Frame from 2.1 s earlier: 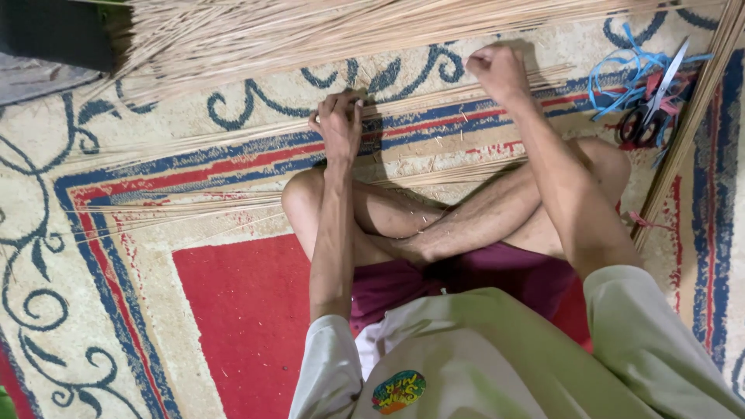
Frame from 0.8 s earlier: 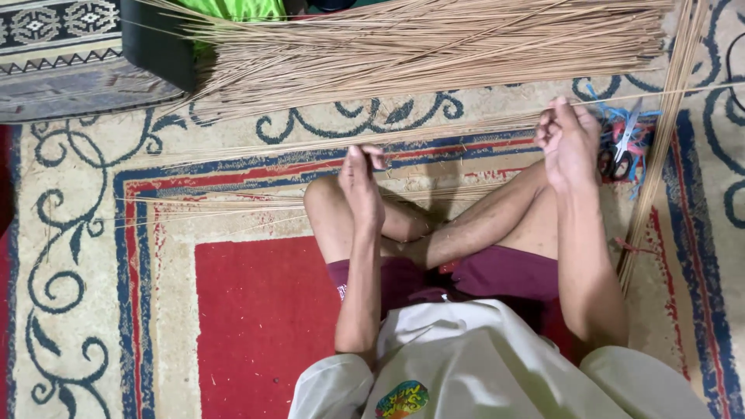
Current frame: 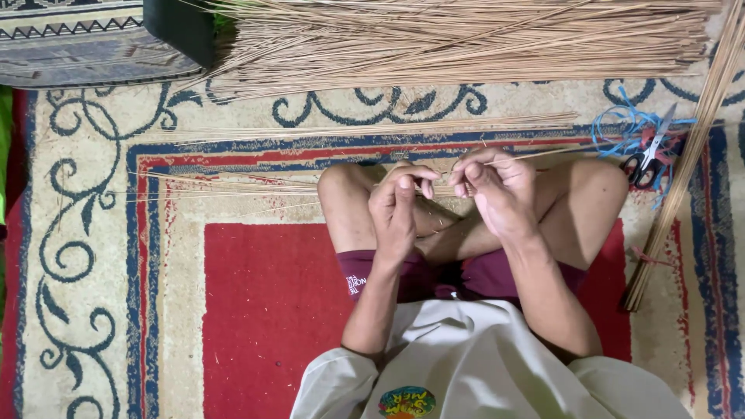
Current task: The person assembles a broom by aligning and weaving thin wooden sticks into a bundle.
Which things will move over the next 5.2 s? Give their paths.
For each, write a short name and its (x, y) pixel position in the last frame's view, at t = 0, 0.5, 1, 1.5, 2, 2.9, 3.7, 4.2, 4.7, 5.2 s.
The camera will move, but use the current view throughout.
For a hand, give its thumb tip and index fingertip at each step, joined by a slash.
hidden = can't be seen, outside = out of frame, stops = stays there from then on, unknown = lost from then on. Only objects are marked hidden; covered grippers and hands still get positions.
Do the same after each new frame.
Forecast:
thin wooden stick: (605, 144) (603, 147) (599, 148) (559, 142) (565, 159) (538, 165) (507, 172) (476, 180) (417, 181) (385, 187)
left hand: (405, 172)/(437, 174) (381, 186)/(408, 169) (397, 188)/(429, 189) (433, 196)/(461, 188) (407, 182)/(421, 169) (421, 186)/(426, 184) (413, 180)/(433, 182) (418, 178)/(442, 185) (420, 170)/(445, 172) (426, 174)/(450, 178)
right hand: (468, 166)/(457, 169) (477, 166)/(457, 171) (492, 167)/(472, 174) (485, 166)/(462, 154) (492, 174)/(469, 162) (444, 186)/(440, 188) (478, 171)/(458, 178) (482, 176)/(464, 160) (491, 170)/(474, 154) (477, 179)/(455, 175)

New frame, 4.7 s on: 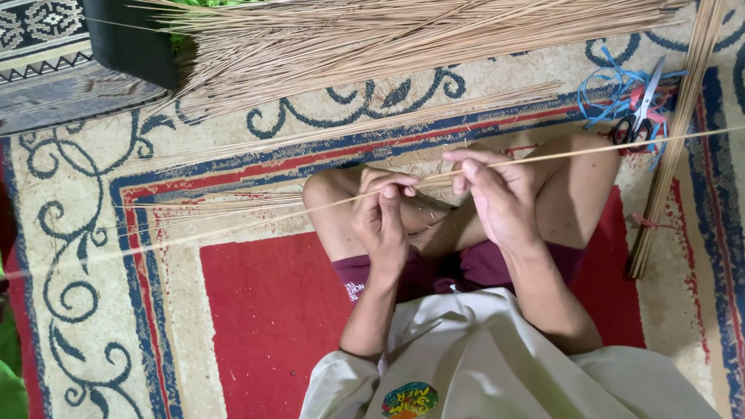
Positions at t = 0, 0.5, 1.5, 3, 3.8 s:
thin wooden stick: (390, 191) (356, 202) (365, 201) (378, 210) (371, 193)
left hand: (389, 183)/(416, 179) (395, 187)/(423, 185) (379, 191)/(406, 192) (415, 197)/(436, 197) (385, 183)/(408, 185)
right hand: (467, 168)/(447, 153) (452, 180)/(430, 177) (470, 181)/(453, 180) (477, 183)/(463, 186) (494, 170)/(471, 166)

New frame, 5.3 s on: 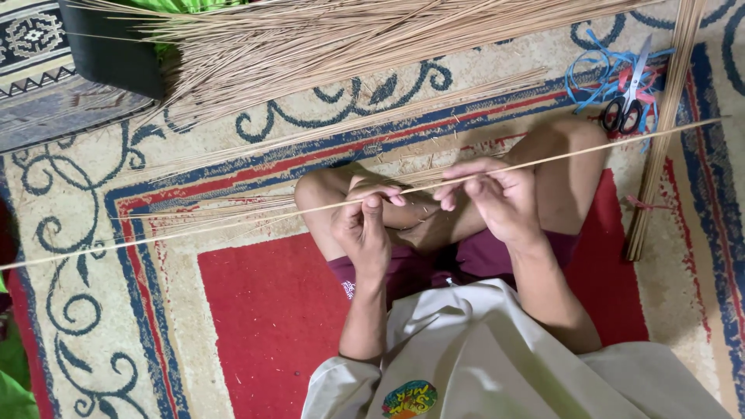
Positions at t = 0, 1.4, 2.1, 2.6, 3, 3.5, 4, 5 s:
thin wooden stick: (303, 212) (220, 215) (201, 238) (205, 231) (199, 251) (195, 259) (206, 292) (185, 248)
left hand: (372, 188)/(398, 189) (368, 179)/(395, 181) (366, 182)/(393, 185) (367, 189)/(396, 191) (358, 188)/(384, 189) (347, 194)/(378, 191) (367, 205)/(392, 198) (360, 184)/(380, 189)
right hand: (465, 185)/(443, 176) (491, 154)/(461, 159) (458, 191)/(449, 170) (474, 181)/(471, 194) (453, 179)/(429, 165) (446, 178)/(437, 183) (466, 162)/(465, 167) (460, 163)/(449, 163)

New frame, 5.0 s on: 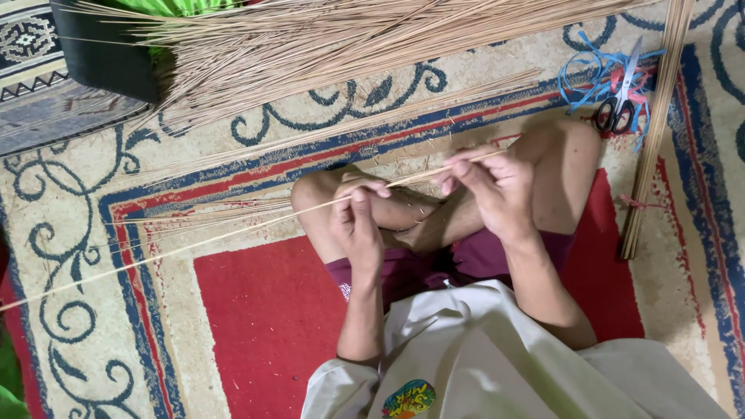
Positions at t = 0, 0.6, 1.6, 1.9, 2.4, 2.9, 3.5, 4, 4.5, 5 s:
thin wooden stick: (180, 249) (170, 223) (232, 178) (311, 128) (327, 133) (320, 139) stops
thin wooden stick: hidden hidden hidden hidden hidden hidden hidden (428, 55) (511, 61) (550, 67)
left hand: (357, 185)/(377, 189) (390, 177)/(411, 177) (407, 142)/(418, 142) (303, 124)/(320, 118) (310, 132)/(316, 146) (372, 148)/(360, 114) (357, 116)/(356, 112) (318, 87)/(313, 78) (286, 113)/(305, 99) (333, 150)/(364, 133)
right hand: (456, 163)/(445, 163) (438, 184)/(435, 179) (451, 132)/(448, 136) (519, 68)/(523, 72) (548, 69)/(563, 61) (519, 92)/(505, 76) (474, 29)/(466, 52) (511, 18)/(501, 18) (601, 24)/(593, 31) (478, 90)/(472, 92)

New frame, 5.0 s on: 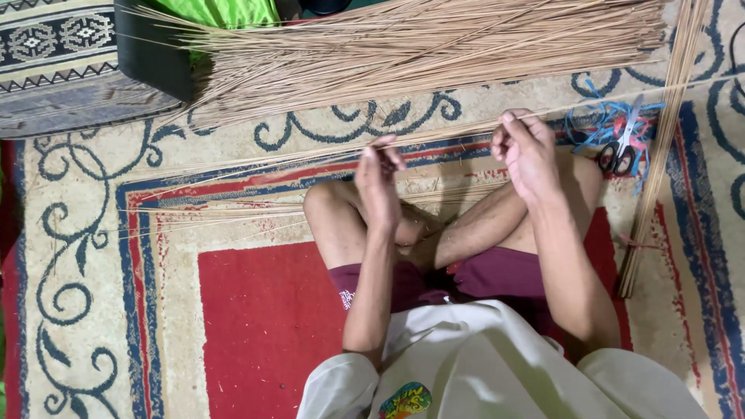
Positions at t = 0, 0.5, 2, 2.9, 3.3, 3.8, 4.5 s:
thin wooden stick: (576, 105) (543, 128) (543, 168) (539, 166) (548, 168) stops
left hand: (363, 150)/(394, 139) (360, 180)/(391, 173) (405, 206)/(405, 203) (406, 212)/(408, 209) stops
right hand: (505, 117)/(499, 118) (478, 144)/(470, 148) (482, 188)/(470, 189) (428, 208)/(422, 211) stops

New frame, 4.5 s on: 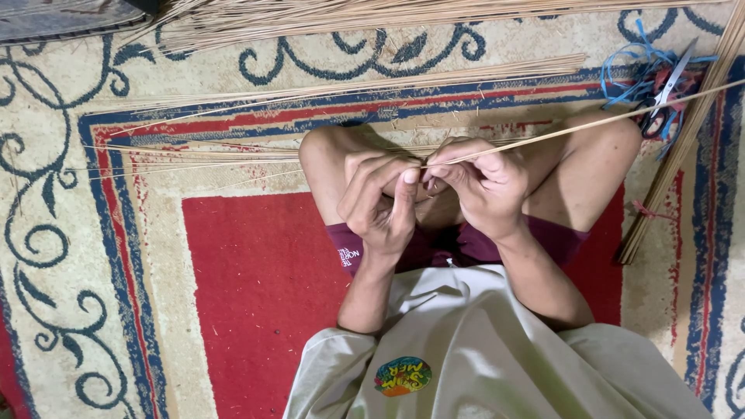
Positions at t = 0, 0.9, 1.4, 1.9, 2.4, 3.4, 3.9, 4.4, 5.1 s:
thin wooden stick: (594, 123) (587, 118) (581, 113) (576, 107) (584, 112) (566, 90) (577, 127) (590, 129) (593, 137)
right hand: (431, 166)/(430, 165) (437, 166)/(426, 162) (430, 165)/(426, 159) (438, 167)/(435, 170) (453, 170)/(450, 172) (425, 154)/(422, 168) (416, 186)/(417, 170) (427, 170)/(418, 180) (423, 181)/(417, 186)

